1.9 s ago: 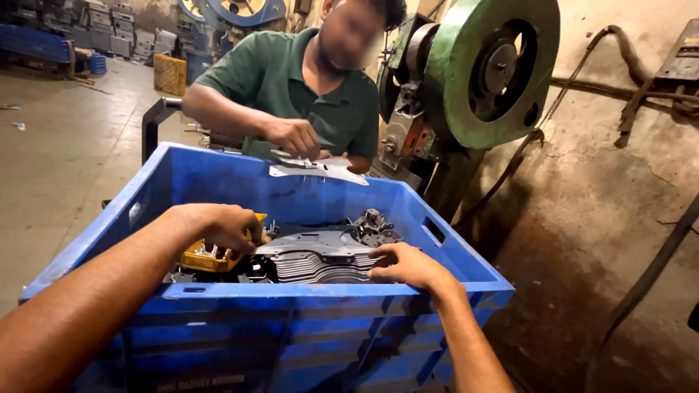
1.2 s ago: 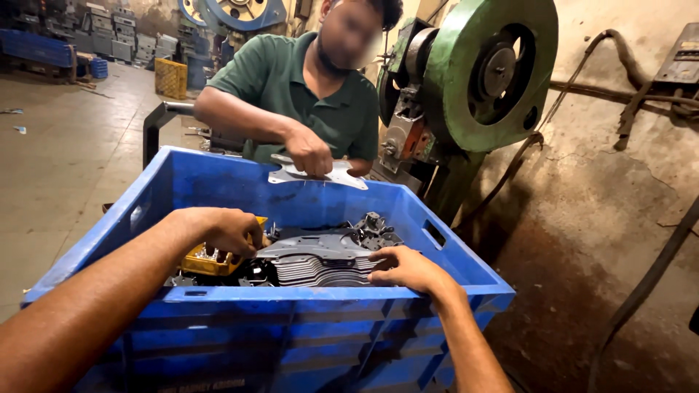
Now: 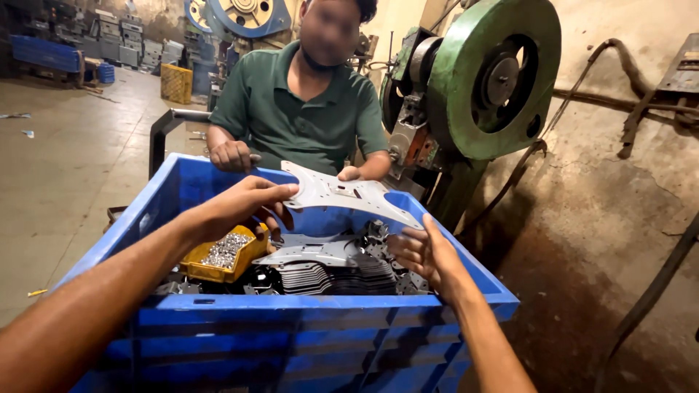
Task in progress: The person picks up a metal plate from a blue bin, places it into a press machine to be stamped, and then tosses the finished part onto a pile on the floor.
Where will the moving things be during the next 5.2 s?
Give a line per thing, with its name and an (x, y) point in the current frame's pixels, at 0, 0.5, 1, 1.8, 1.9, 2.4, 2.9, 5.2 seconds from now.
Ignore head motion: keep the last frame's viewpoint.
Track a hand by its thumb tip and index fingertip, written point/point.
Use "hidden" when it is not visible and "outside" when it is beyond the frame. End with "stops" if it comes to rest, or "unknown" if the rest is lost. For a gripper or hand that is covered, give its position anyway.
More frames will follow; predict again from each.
gray X-shaped metal plate: (347, 193) (358, 200) (501, 286) outside outside outside outside hidden
left hand: (294, 187)/(291, 215) (298, 193)/(301, 212) (412, 269)/(423, 289) outside outside outside outside outside
right hand: (427, 217)/(402, 231) (427, 225)/(414, 224) (623, 389)/(606, 369) outside outside outside outside unknown

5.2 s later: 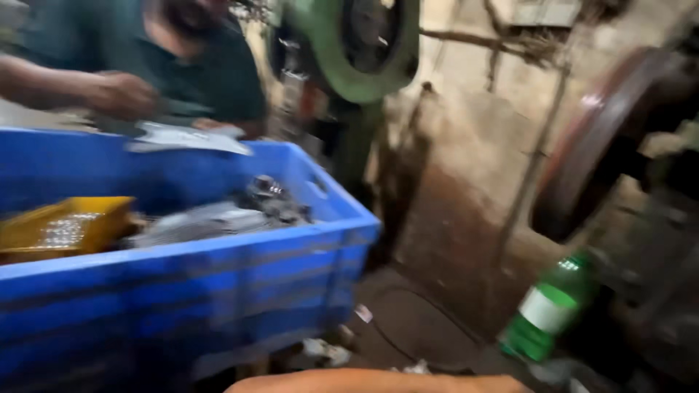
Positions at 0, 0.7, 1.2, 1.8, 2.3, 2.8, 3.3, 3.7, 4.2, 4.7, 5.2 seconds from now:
left hand: (512, 387)/(511, 379) (180, 176)/(197, 159) (129, 197)/(141, 187) (105, 250)/(101, 252) (111, 254)/(120, 253) (117, 249)/(127, 245) (113, 248)/(120, 248) (120, 248)/(127, 244) (118, 249)/(131, 244) (117, 251)/(130, 245) (120, 203)/(130, 203)

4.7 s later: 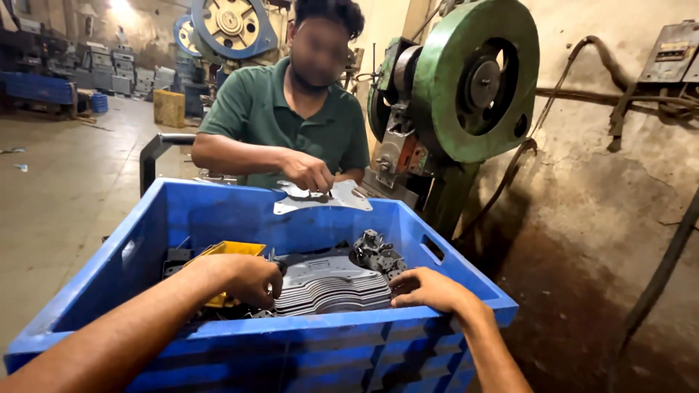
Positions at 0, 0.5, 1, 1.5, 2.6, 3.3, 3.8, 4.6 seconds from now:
gray X-shaped metal plate: (323, 198) (323, 198) (335, 210) (344, 219) outside outside outside outside
left hand: (265, 307)/(270, 300) (273, 264)/(277, 263) (297, 215)/(297, 237) (293, 226)/(296, 246) outside outside outside outside
right hand: (396, 305)/(392, 285) (394, 306)/(390, 291) (437, 241)/(428, 244) (413, 243)/(403, 244) outside outside outside outside

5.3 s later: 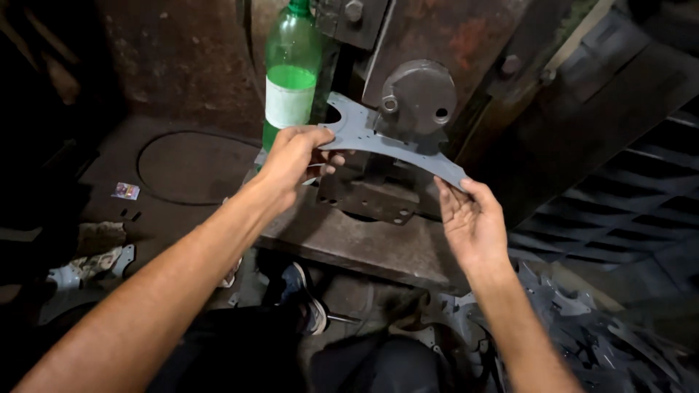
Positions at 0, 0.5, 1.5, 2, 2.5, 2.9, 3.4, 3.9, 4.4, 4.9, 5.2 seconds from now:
gray X-shaped metal plate: (391, 142) (391, 160) outside hidden hidden hidden hidden hidden hidden hidden hidden
left hand: (328, 134)/(337, 140) (327, 152)/(339, 157) unknown
right hand: (467, 183)/(457, 176) (459, 200)/(448, 184) outside outside outside/(344, 349) (77, 328)/(70, 301) unknown

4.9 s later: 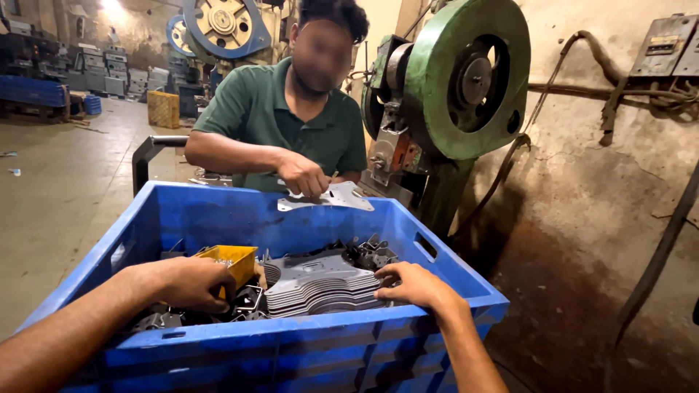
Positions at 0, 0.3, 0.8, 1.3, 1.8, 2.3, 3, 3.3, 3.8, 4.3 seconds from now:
gray X-shaped metal plate: (327, 198) (327, 198) (327, 198) (327, 198) (327, 198) (327, 198) (327, 198) (327, 198) (327, 198) (374, 227)
right hand: (379, 297)/(379, 274) (378, 297)/(379, 275) (378, 299)/(379, 276) (378, 299)/(378, 276) (379, 299)/(379, 277) (380, 298)/(379, 277) (380, 302)/(379, 282) (380, 301)/(380, 280) (400, 272)/(399, 262) (442, 234)/(419, 240)

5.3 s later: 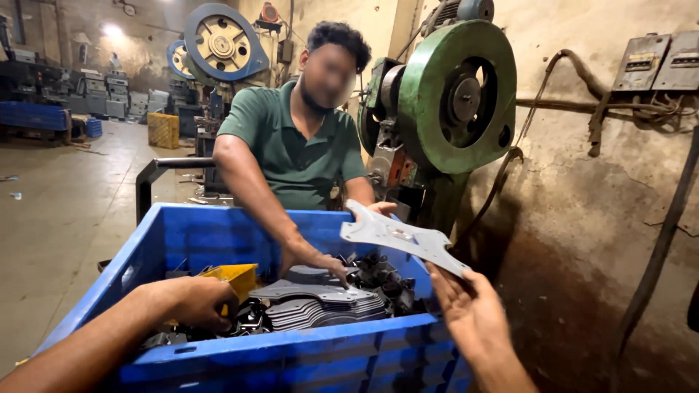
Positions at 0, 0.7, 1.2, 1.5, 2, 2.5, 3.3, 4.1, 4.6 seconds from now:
gray X-shaped metal plate: (402, 237) hidden hidden hidden outside outside outside outside outside
left hand: (224, 331)/(229, 323) (225, 324)/(230, 316) (264, 285)/(271, 267) outside outside outside outside outside outside

